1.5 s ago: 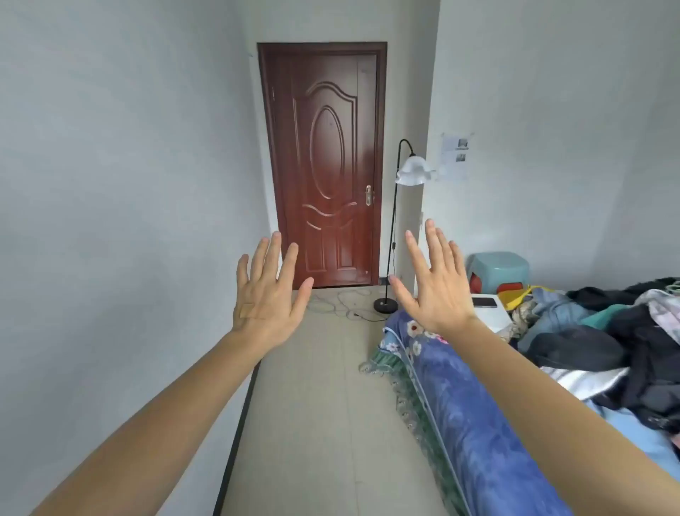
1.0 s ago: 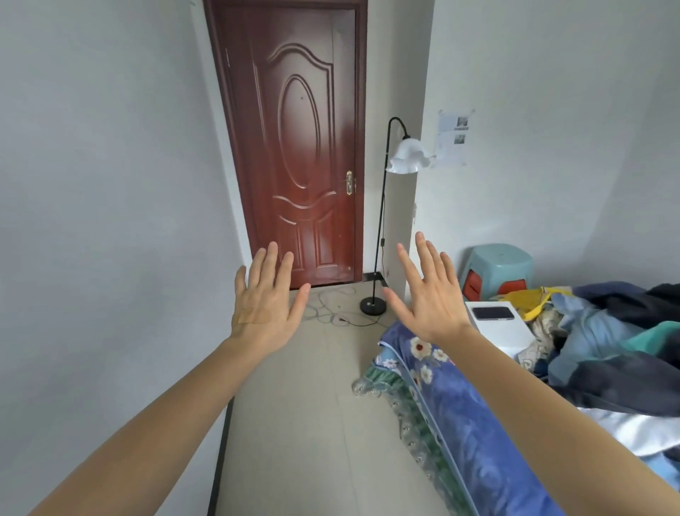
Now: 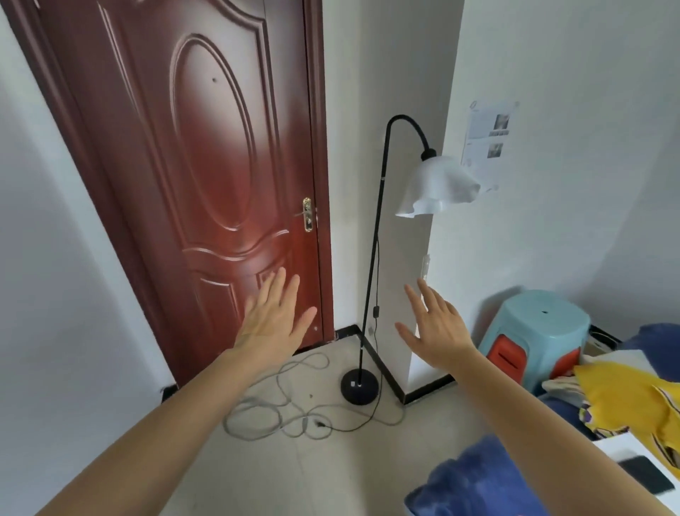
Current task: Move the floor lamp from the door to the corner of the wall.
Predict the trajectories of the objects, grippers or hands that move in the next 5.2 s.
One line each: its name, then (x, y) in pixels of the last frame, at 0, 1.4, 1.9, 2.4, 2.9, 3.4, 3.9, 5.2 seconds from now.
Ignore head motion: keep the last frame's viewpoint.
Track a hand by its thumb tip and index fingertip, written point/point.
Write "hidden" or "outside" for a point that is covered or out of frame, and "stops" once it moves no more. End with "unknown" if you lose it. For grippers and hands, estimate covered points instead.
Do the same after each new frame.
black floor lamp with white shade: (374, 250) (387, 237) (372, 242) (398, 256) (419, 230) (504, 306) outside hidden
black lamp power cord: (376, 335) (376, 335) (353, 347) (349, 348) (383, 358) (380, 438) outside hidden
left hand: (311, 304)/(293, 272) (380, 223)/(384, 230) (361, 217)/(363, 226) (368, 225)/(364, 237) (390, 213)/(382, 227) (401, 249)/(381, 271) outside unknown
right hand: (397, 320)/(410, 283) (373, 269)/(391, 262) (352, 271)/(358, 274) (359, 273)/(359, 280) (369, 287)/(376, 290) (367, 358)/(375, 366) outside unknown

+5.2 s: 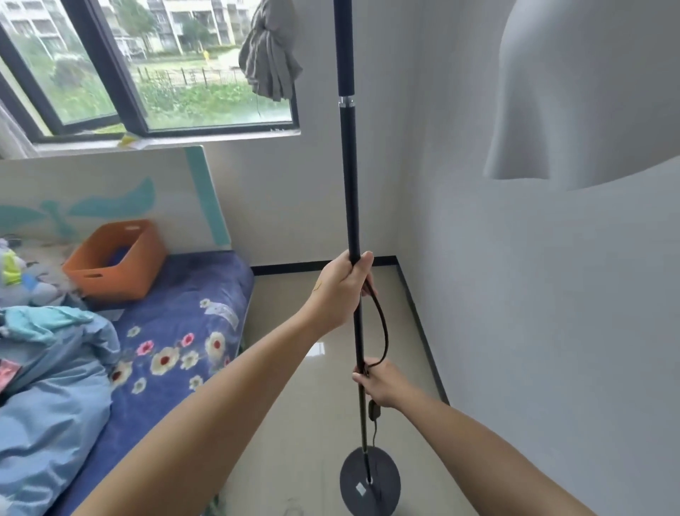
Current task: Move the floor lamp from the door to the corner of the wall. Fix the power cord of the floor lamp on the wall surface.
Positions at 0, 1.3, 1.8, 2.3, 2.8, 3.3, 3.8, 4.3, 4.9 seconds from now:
black floor lamp with white shade: (354, 243) (362, 123) (373, 124) (383, 136) (382, 134) (379, 131) (376, 128) (371, 134) (371, 134)
black lamp power cord: (374, 410) (350, 210) (359, 195) (362, 198) (362, 192) (364, 193) (382, 203) (377, 186) (379, 196)
left hand: (366, 254)/(364, 282) (356, 115)/(352, 130) (366, 118)/(361, 127) (376, 130)/(376, 138) (376, 130)/(374, 135) (375, 133)/(374, 140) (373, 131)/(374, 138) (367, 143)/(368, 150) (367, 147)/(369, 151)
right hand: (354, 376)/(357, 382) (346, 184)/(345, 185) (358, 170)/(358, 174) (370, 163)/(368, 168) (368, 161)/(368, 163) (369, 172)/(368, 175) (375, 177)/(371, 185) (367, 159)/(367, 175) (372, 173)/(368, 179)

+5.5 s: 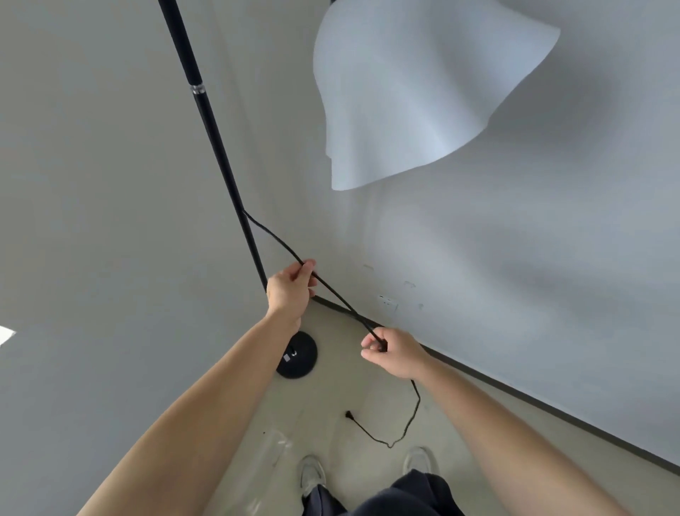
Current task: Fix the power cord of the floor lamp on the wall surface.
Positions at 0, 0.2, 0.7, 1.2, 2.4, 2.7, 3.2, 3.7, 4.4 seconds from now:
black lamp power cord: (372, 332) (389, 326) (387, 333) (399, 314) (359, 323) (357, 303) (355, 298) (335, 294) (341, 284)
left hand: (307, 264)/(312, 263) (303, 251)/(307, 254) (387, 318)/(365, 317) (374, 292)/(370, 295) (374, 330)/(378, 334) (363, 303)/(366, 305) (371, 310)/(374, 311) (349, 292)/(352, 294) (361, 275)/(362, 278)
right hand: (364, 353)/(367, 351) (397, 342)/(404, 359) (392, 342)/(385, 358) (430, 341)/(423, 351) (393, 344)/(391, 353) (394, 334)/(391, 341) (383, 324)/(379, 326) (385, 311)/(381, 315) (381, 288)/(380, 287)

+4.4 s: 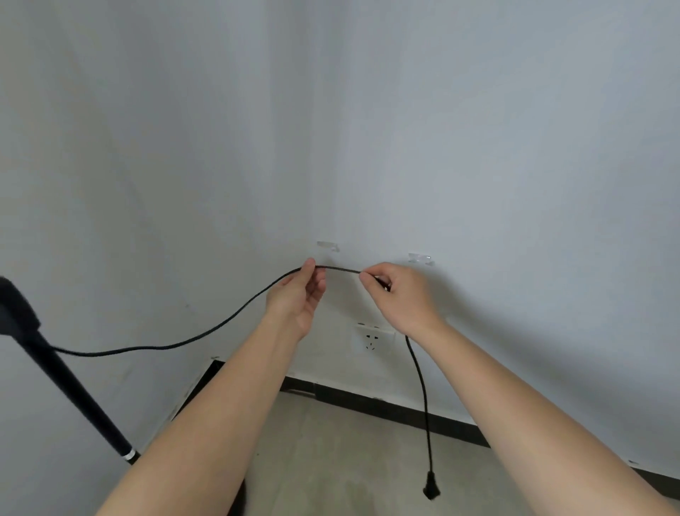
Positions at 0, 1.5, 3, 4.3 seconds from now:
black lamp power cord: (271, 285) (272, 257) (310, 259) (327, 254)
left hand: (315, 262)/(317, 267) (317, 241)/(318, 244) (383, 269)/(377, 272) (403, 254)/(400, 254)
right hand: (364, 275)/(360, 278) (343, 245)/(349, 254) (420, 289)/(416, 291) (437, 271)/(433, 283)

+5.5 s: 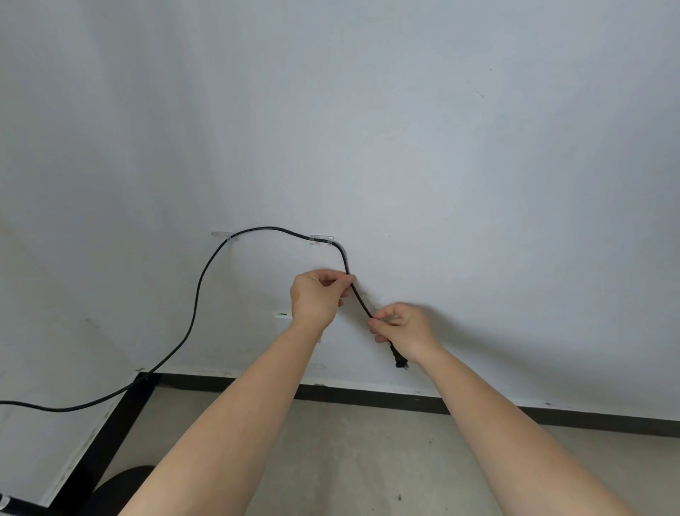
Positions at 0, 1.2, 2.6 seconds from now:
left hand: (349, 279)/(349, 281) (360, 292)/(355, 291) (314, 368)/(306, 315)
right hand: (369, 324)/(374, 321) (387, 324)/(383, 328) (362, 359)/(367, 361)

